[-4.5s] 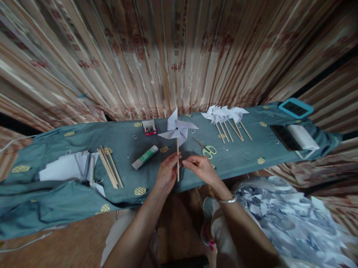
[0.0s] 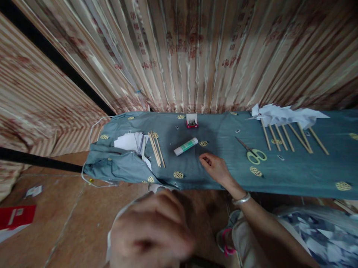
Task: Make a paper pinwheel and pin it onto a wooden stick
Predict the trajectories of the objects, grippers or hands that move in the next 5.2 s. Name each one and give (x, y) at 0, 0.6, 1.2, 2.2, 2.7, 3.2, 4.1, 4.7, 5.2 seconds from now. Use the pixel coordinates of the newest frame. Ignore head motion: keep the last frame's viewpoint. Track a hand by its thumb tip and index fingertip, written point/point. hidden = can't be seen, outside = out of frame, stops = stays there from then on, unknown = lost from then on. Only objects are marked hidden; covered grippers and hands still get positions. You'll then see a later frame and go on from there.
left hand: (184, 220)/(179, 222) (135, 149)/(135, 148) (134, 149)/(133, 148) unknown

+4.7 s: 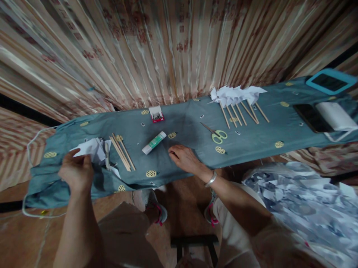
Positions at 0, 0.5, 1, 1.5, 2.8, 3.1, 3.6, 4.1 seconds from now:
white paper square: (86, 150) (84, 152) (83, 152) (83, 152) (161, 136) (187, 149) (189, 156) (190, 153)
left hand: (90, 156)/(81, 150) (98, 157)/(91, 152) (87, 158)/(84, 156) (87, 161)/(90, 155) (162, 160)/(161, 145) (179, 170)/(187, 158) (186, 176)/(193, 168) (187, 169)/(196, 160)
right hand: (171, 154)/(168, 155) (171, 154)/(168, 155) (171, 155)/(168, 155) (171, 155)/(168, 155) (182, 152)/(179, 152) (195, 148)/(191, 148) (207, 147)/(199, 141) (197, 158)/(194, 160)

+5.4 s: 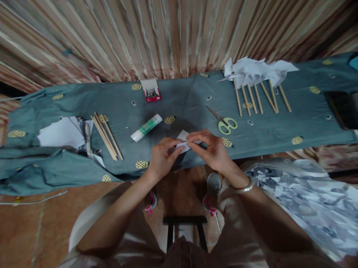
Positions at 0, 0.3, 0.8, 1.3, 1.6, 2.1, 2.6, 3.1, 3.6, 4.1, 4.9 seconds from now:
left hand: (184, 146)/(185, 145) (183, 145)/(186, 144) (180, 163)/(184, 159) (180, 165)/(183, 161) (179, 165)/(183, 161) (179, 164)/(183, 161) (183, 156)/(186, 154) (173, 149)/(177, 145) (175, 153)/(178, 144) (178, 154)/(183, 152) (181, 161)/(188, 150)
right hand: (188, 143)/(187, 146) (192, 144)/(187, 145) (193, 153)/(190, 149) (191, 155)/(189, 149) (198, 150)/(196, 146) (211, 142)/(205, 139) (189, 157)/(188, 159) (192, 142)/(190, 143) (189, 141)/(187, 142) (200, 142)/(197, 142) (205, 156)/(193, 154)

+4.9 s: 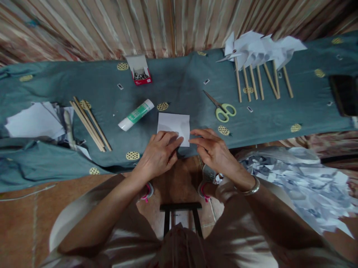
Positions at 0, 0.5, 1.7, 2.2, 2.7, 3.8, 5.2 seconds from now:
left hand: (175, 151)/(183, 140) (176, 150)/(182, 140) (173, 144)/(177, 143) (171, 143)/(171, 135) (173, 146)/(178, 137) (180, 158)/(185, 144) (178, 157)/(185, 144)
right hand: (200, 145)/(188, 144) (202, 149)/(192, 154) (190, 136)/(190, 137) (184, 129)/(185, 133) (184, 128)/(184, 132) (181, 126)/(182, 129) (181, 125)/(181, 129)

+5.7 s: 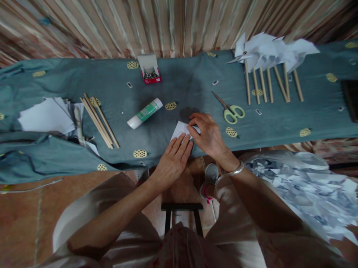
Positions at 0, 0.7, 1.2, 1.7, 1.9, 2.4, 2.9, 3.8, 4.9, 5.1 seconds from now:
white paper square: (182, 132) (184, 132) (185, 133) (185, 134) (184, 134) (185, 131) (186, 130) (182, 132) (187, 138) (186, 136)
left hand: (184, 157)/(192, 143) (185, 157)/(192, 143) (184, 158)/(195, 145) (166, 167)/(177, 152) (159, 171)/(168, 156) (173, 150)/(173, 131) (177, 143)/(178, 127) (167, 131)/(175, 124) (175, 146)/(179, 144) (176, 148)/(179, 144)
right hand: (189, 126)/(187, 127) (194, 134)/(196, 121) (202, 130)/(204, 119) (198, 130)/(202, 118) (199, 130)/(202, 118) (201, 128)/(200, 118) (193, 131)/(189, 124) (201, 131)/(195, 132) (199, 143)/(191, 141) (198, 144)/(192, 141)

